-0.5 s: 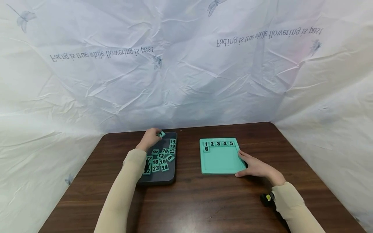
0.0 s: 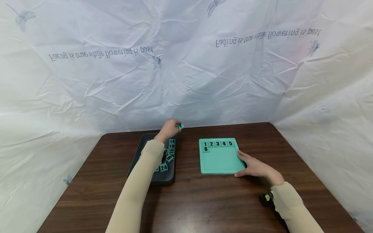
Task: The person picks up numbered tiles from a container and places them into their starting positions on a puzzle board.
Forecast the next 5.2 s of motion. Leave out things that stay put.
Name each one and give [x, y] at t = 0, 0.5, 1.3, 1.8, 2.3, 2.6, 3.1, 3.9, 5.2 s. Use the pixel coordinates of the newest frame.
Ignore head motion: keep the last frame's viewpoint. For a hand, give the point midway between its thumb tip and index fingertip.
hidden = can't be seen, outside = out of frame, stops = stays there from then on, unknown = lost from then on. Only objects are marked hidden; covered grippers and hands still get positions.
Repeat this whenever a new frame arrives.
green number 7 tile: [181, 126] [203, 131] [211, 148] stops
left hand: [182, 126] [204, 133] [214, 148] [214, 149] [215, 150] [215, 150] [214, 150] [194, 133] [157, 149]

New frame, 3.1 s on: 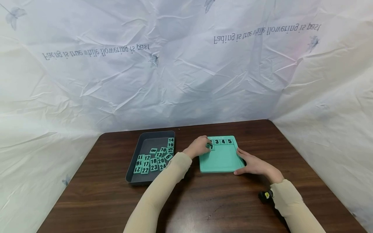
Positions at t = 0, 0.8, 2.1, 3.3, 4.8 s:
green number 8 tile: [153, 151] hidden [153, 150] [157, 149] [178, 126]
left hand: [213, 148] [193, 131] [155, 148] [157, 150] [179, 127]

